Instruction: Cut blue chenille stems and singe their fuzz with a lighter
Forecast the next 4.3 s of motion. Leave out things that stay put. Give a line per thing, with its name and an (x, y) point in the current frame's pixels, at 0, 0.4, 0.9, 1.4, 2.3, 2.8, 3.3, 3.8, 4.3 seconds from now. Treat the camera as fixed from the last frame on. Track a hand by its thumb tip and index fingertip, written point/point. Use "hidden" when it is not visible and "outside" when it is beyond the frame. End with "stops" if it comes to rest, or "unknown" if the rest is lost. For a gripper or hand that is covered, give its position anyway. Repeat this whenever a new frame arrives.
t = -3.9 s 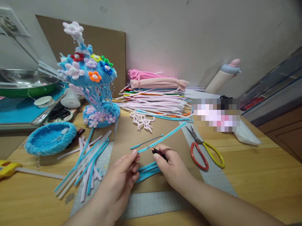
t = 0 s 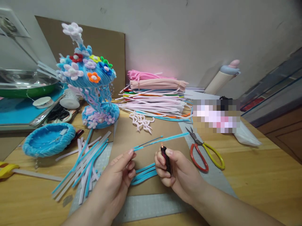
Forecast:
blue chenille stem: (161, 141) (160, 140) (160, 139) (159, 139) (158, 138) (158, 138) (152, 134) (162, 139) (165, 141)
black and purple lighter: (167, 160) (168, 159) (173, 156) (176, 154) (182, 152) (183, 151) (164, 156) (166, 158) (164, 159)
left hand: (134, 151)/(135, 155) (134, 151)/(135, 154) (133, 152)/(135, 154) (132, 151)/(134, 154) (132, 151)/(133, 154) (132, 150)/(133, 153) (130, 150)/(131, 153) (140, 157)/(143, 162) (144, 159)/(148, 162)
right hand: (164, 150)/(165, 163) (166, 149)/(167, 162) (172, 146)/(172, 161) (176, 144)/(176, 159) (183, 142)/(182, 157) (184, 140)/(183, 156) (153, 160)/(160, 163) (149, 159)/(147, 155) (147, 161)/(147, 158)

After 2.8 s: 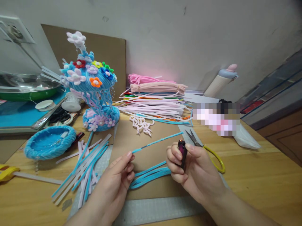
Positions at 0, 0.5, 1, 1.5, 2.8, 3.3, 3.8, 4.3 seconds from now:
blue chenille stem: (158, 141) (152, 137) (162, 142) (165, 144) (143, 128) (144, 128) (153, 137) (159, 141)
black and purple lighter: (183, 154) (164, 159) (166, 162) (164, 162) (167, 169) (167, 168) (162, 153) (163, 157)
left hand: (132, 153)/(134, 156) (130, 153)/(132, 156) (140, 160)/(143, 165) (144, 163)/(148, 166) (132, 155)/(134, 158) (134, 156)/(136, 159) (138, 157)/(138, 161) (142, 160)/(139, 162)
right hand: (184, 144)/(183, 159) (152, 163)/(160, 167) (149, 163)/(147, 158) (147, 164)/(147, 161) (171, 158)/(163, 173) (169, 155)/(162, 172) (163, 150)/(162, 163) (161, 154)/(165, 164)

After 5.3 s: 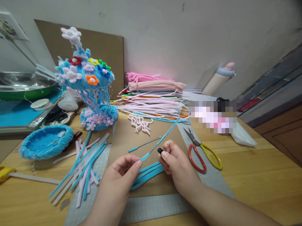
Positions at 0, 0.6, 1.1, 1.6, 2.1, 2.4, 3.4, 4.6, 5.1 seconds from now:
black and purple lighter: (162, 153) (163, 151) (164, 151) (164, 151) (170, 153) (171, 152) (174, 150) (177, 147) (178, 146)
right hand: (160, 152)/(167, 155) (162, 151)/(168, 154) (163, 150)/(169, 153) (163, 148)/(169, 152) (167, 145)/(172, 150) (166, 144)/(172, 148) (171, 142)/(177, 148) (174, 138)/(180, 145) (174, 137)/(180, 144)

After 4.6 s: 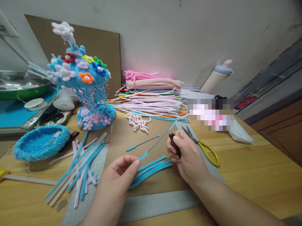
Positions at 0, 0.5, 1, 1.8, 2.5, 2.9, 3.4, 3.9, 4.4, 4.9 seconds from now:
black and purple lighter: (175, 145) (176, 145) (178, 143) (177, 142) (180, 140) (181, 138) stops
right hand: (172, 136)/(178, 143) (172, 135)/(177, 142) (175, 132)/(180, 141) (174, 133)/(180, 141) (178, 129)/(181, 138) (178, 129)/(182, 137) (179, 128)/(183, 138) (181, 127)/(184, 136) (181, 129)/(183, 137) (183, 125)/(182, 137)

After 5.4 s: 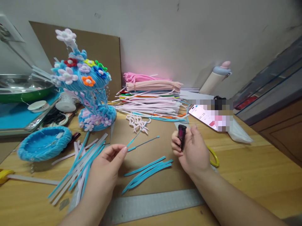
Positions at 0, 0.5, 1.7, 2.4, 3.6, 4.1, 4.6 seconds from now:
blue chenille stem: (139, 132) (144, 138) (142, 140) stops
black and purple lighter: (182, 137) (189, 132) (182, 132) (157, 149) (28, 143) (30, 118) (83, 141)
left hand: (129, 148)/(127, 150) (129, 146)/(130, 147) (136, 151)/(136, 150) (145, 163)/(146, 157) (36, 151)/(26, 148) (31, 127)/(24, 126) (83, 154)/(82, 150)
right hand: (191, 123)/(183, 136) (196, 120)/(187, 133) (187, 120)/(182, 130) (160, 145)/(156, 145) (154, 150)/(154, 156) (153, 149)/(154, 155) (151, 151)/(152, 157)

